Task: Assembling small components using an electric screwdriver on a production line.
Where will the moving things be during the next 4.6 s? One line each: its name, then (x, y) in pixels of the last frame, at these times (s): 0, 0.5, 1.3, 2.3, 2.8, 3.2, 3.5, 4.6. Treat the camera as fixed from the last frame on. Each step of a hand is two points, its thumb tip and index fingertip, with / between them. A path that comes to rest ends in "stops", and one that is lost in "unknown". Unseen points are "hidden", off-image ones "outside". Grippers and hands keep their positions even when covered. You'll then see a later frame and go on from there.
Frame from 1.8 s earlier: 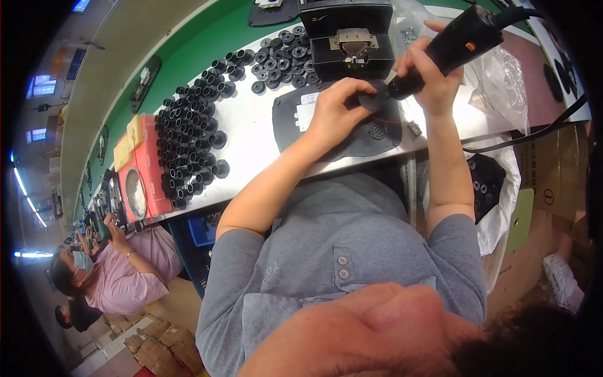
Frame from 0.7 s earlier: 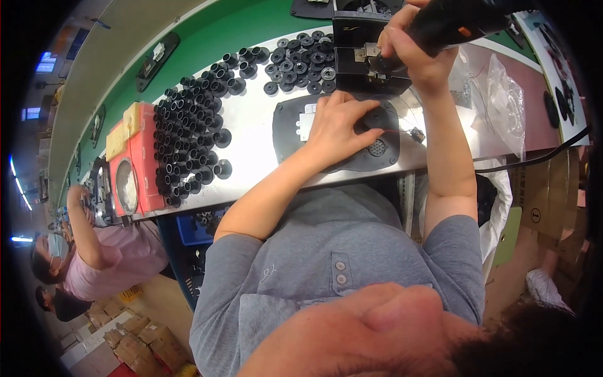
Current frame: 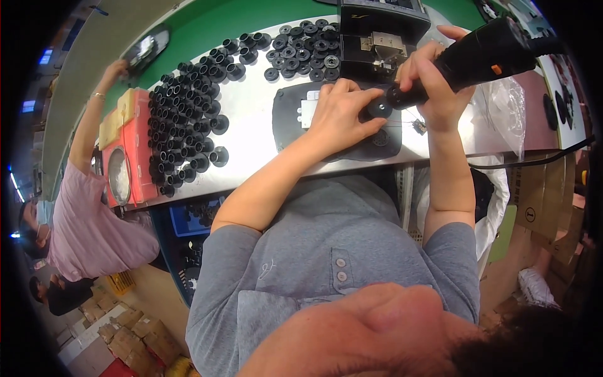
black electric screwdriver: (466, 61) (451, 64) (494, 31) (434, 61) (398, 66) (377, 65) (366, 61) (488, 120)
black base plate with circuit board: (335, 123) (335, 123) (335, 123) (335, 123) (335, 123) (335, 123) (335, 123) (245, 81)
black plastic disc: (380, 107) (377, 109) (381, 112) (381, 112) hidden hidden hidden (277, 37)
black plastic disc: hidden hidden (287, 77) (314, 119) (320, 128) (317, 127) (312, 130) (189, 99)
left hand: (382, 124)/(378, 93) (382, 125)/(379, 96) (310, 80)/(301, 67) (318, 127)/(315, 110) (331, 135)/(323, 116) (332, 135)/(322, 118) (330, 137)/(319, 122) (206, 111)/(205, 64)
right hand: (419, 60)/(435, 23) (399, 71)/(412, 33) (458, 15)/outside (385, 61)/(399, 9) (350, 79)/(359, 19) (319, 92)/(324, 50) (313, 102)/(314, 60) (456, 118)/(475, 84)

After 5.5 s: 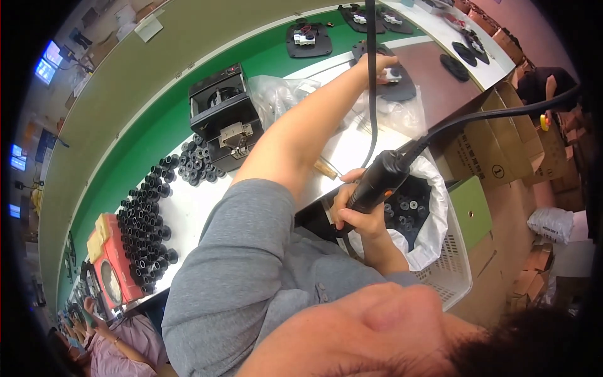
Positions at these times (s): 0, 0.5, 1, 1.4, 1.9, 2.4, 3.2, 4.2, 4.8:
black electric screwdriver: (375, 187) (354, 186) (265, 202) (259, 204) (279, 204) (290, 215) (309, 212) (310, 218) (322, 233)
clear plastic bag: (400, 113) (400, 113) (400, 113) (414, 81) (514, 235) (402, 281) hidden hidden (408, 252)
left hand: (396, 62)/(387, 60) (359, 114)/(371, 97) (289, 219)/(279, 177) (278, 211)/(275, 181) (275, 211)/(275, 178) (283, 212)/(282, 179) (280, 201)/(275, 170) (275, 207)/(269, 176) (297, 219)/(306, 205)
right hand: (341, 214)/(343, 175) (322, 214)/(324, 172) (347, 210)/(335, 192) (437, 85)/(435, 77) (509, 270)/(513, 264) (419, 278)/(419, 271) (412, 270)/(416, 267) (380, 293)/(386, 291) (416, 260)/(416, 262)

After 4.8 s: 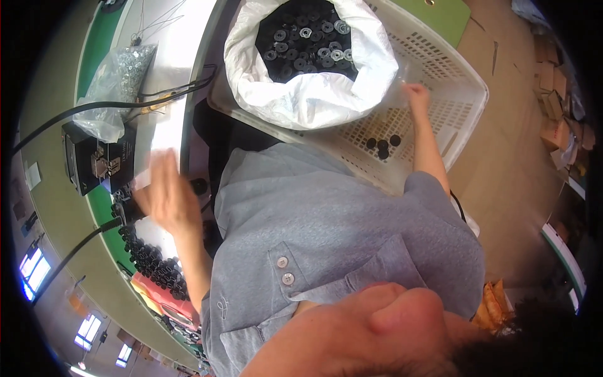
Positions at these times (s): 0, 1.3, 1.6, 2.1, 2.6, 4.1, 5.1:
black electric screwdriver: (137, 207) (159, 134) stops
clear plastic bag: (391, 80) (399, 81) (395, 78) (391, 84) (409, 99) (407, 95) (401, 93)
small black round parts: (383, 146) (383, 146) (370, 144) hidden hidden (404, 104) (389, 98)
left hand: (182, 167)/(170, 153) (363, 75)/(365, 64) (358, 78)/(359, 67) (354, 76)/(355, 65) (386, 88)/(388, 78) (370, 78)/(370, 72) (372, 81)/(372, 74)
right hand: (402, 85)/(403, 87) (410, 95)/(411, 92) (364, 149)/(376, 136) (354, 147)/(361, 139) (413, 94)/(411, 93) (387, 83)/(376, 76) (446, 78)/(453, 70)

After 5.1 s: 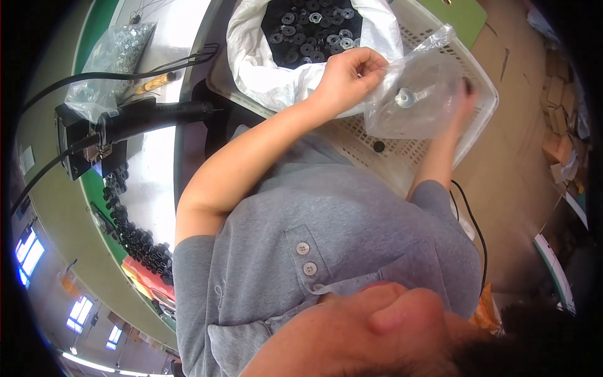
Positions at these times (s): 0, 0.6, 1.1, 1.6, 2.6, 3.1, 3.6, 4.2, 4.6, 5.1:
clear plastic bag: (415, 92) (407, 89) (411, 95) (410, 91) (411, 108) (429, 88) (407, 108) hidden hidden hidden
small black round parts: (404, 97) (400, 105) (412, 102) (406, 98) (400, 127) (417, 103) (390, 123) hidden hidden hidden
left hand: (384, 75)/(385, 68) (382, 74)/(383, 66) (383, 76)/(384, 67) (381, 76)/(382, 68) (329, 89)/(336, 78) (262, 111)/(268, 103) (251, 116)/(257, 108) (261, 132)/(264, 121) (241, 144)/(241, 133) (288, 116)/(291, 106)
right hand: (459, 80)/(466, 73) (413, 112)/(412, 91) (377, 146)/(381, 135) (413, 102)/(421, 94) (435, 104)/(437, 96) (450, 95)/(451, 90) (422, 121)/(415, 118) (440, 94)/(431, 89) (344, 47)/(320, 15) (331, 45)/(319, 26)

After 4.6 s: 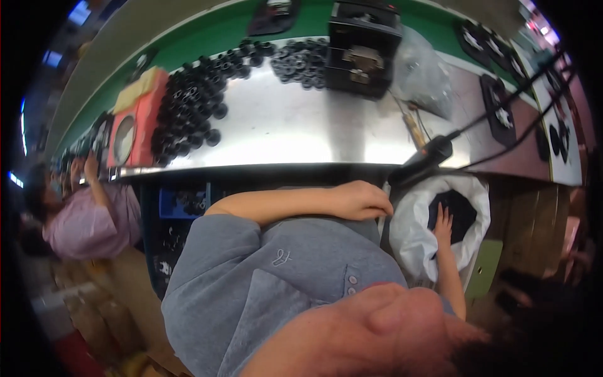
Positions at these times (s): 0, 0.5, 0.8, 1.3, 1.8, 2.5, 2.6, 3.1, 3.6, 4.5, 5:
black electric screwdriver: (422, 161) (422, 161) (422, 161) (422, 161) (422, 161) (422, 161) (422, 161) (422, 161) (422, 161) (427, 184) (430, 173)
black base plate with circuit board: (275, 13) (275, 13) (275, 13) (275, 13) (275, 13) (275, 13) (275, 13) (275, 13) (275, 13) (348, 4) outside
handful of black plastic discs: hidden hidden (437, 220) (457, 229) (400, 196) (304, 64) (303, 63) (305, 67) (307, 77) (298, 72) (298, 72)
left hand: (382, 216)/(389, 213) (406, 238)/(412, 237) (407, 228)/(413, 229) (466, 216)/(462, 219) (405, 168)/(421, 169) (289, 49)/(295, 47) (287, 50)/(293, 47) (283, 48)/(291, 43) (281, 39)/(287, 35) (349, 18)/(349, 16) outside
right hand: (422, 227)/(439, 204) (425, 222)/(435, 209) (427, 221)/(427, 221) (475, 219)/(467, 221) (409, 176)/(412, 171) (296, 52)/(298, 51) (297, 52)/(298, 50) (304, 50)/(299, 45) (292, 49)/(289, 39) (399, 170)/(438, 153) (408, 165)/(432, 152)

